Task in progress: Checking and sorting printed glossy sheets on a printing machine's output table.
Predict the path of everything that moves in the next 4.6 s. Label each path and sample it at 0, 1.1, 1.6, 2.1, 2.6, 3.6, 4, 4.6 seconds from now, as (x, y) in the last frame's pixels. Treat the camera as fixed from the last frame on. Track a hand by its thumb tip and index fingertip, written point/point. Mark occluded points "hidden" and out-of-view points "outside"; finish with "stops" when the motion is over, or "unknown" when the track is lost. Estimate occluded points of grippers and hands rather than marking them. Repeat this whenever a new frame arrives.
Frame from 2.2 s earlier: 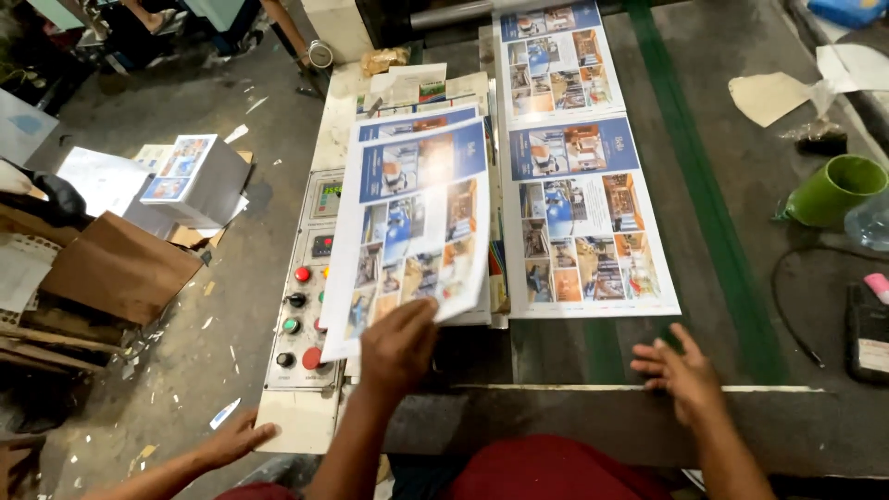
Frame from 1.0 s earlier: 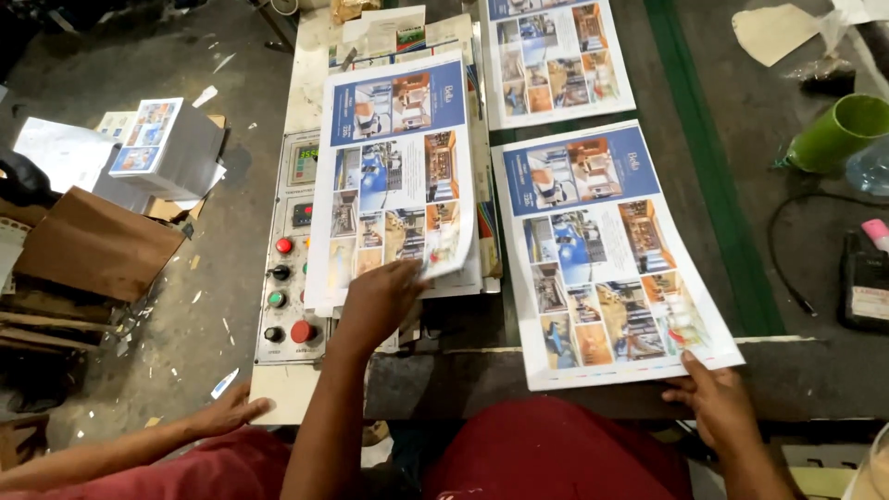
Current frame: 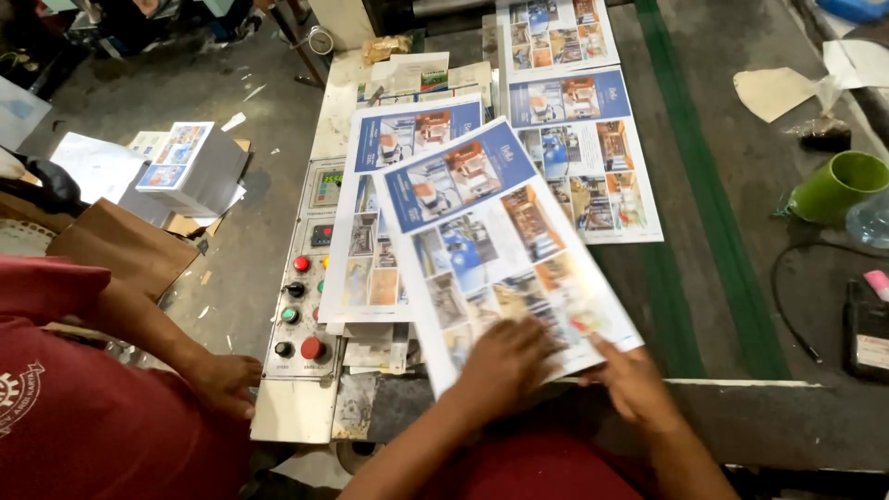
printed glossy sheet with blue header: (493, 257) (595, 229) (567, 102) (567, 102) (567, 102) (567, 102) (567, 102) hidden
printed glossy sheet with blue header: (378, 208) (414, 209) (482, 246) (610, 278) (594, 261) (556, 127) stops
printed glossy sheet with blue header: hidden hidden (371, 194) (371, 194) (410, 203) (567, 263) (614, 286) (567, 75)
printed glossy sheet with blue header: hidden hidden hidden hidden hidden (400, 207) (409, 203) (423, 232)
left hand: (543, 361)/(542, 339) (427, 290)/(426, 281) (550, 360)/(545, 337) (461, 329)/(438, 282) (424, 292)/(425, 285) (471, 317)/(452, 283) (441, 312)/(430, 295) (458, 330)/(456, 317)
right hand: (592, 339)/(580, 336) (656, 314)/(647, 311) (570, 347)/(556, 340) (697, 376)/(687, 374) (670, 356)/(665, 349) (677, 349)/(668, 333) (712, 391)/(712, 377) (659, 329)/(651, 324)

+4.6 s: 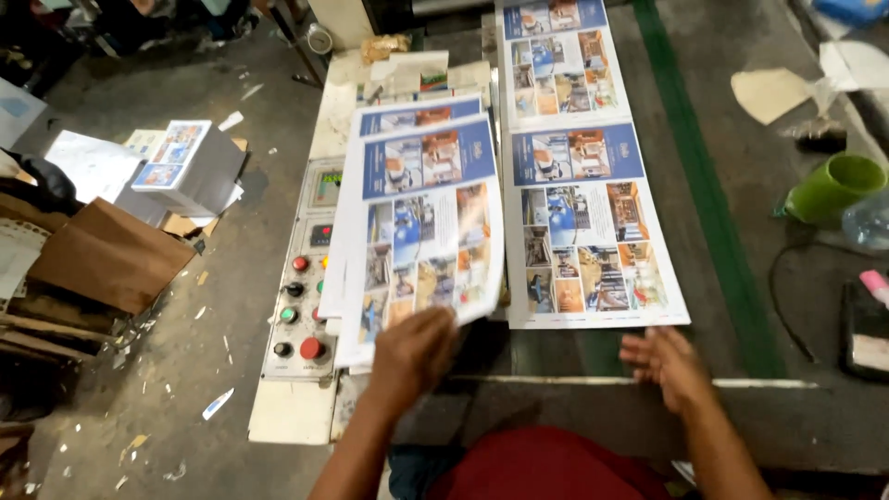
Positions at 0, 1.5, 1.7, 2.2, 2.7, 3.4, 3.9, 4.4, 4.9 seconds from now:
printed glossy sheet with blue header: (421, 233) (589, 256) (562, 99) (562, 99) (562, 99) (562, 99) (562, 99) (562, 99) hidden
printed glossy sheet with blue header: (417, 119) (412, 212) (412, 228) (497, 260) (620, 286) (590, 241) (563, 111) stops
printed glossy sheet with blue header: hidden hidden hidden (372, 211) (372, 211) (409, 228) (477, 265) (599, 277) (592, 277)
printed glossy sheet with blue header: hidden hidden hidden hidden hidden hidden (366, 209) (366, 209) (405, 211)
left hand: (454, 332)/(452, 319) (422, 292)/(419, 285) (421, 310)/(420, 302) (546, 378)/(540, 357) (457, 331)/(434, 290) (429, 303)/(427, 299) (552, 384)/(545, 362) (458, 335)/(427, 287) (429, 295)/(426, 290)
right hand: (650, 333)/(642, 328) (649, 352)/(645, 342) (651, 349)/(641, 344) (581, 356)/(572, 349) (697, 386)/(696, 373) (652, 340)/(644, 334) (570, 361)/(557, 352) (691, 376)/(682, 369) (669, 382)/(662, 375)

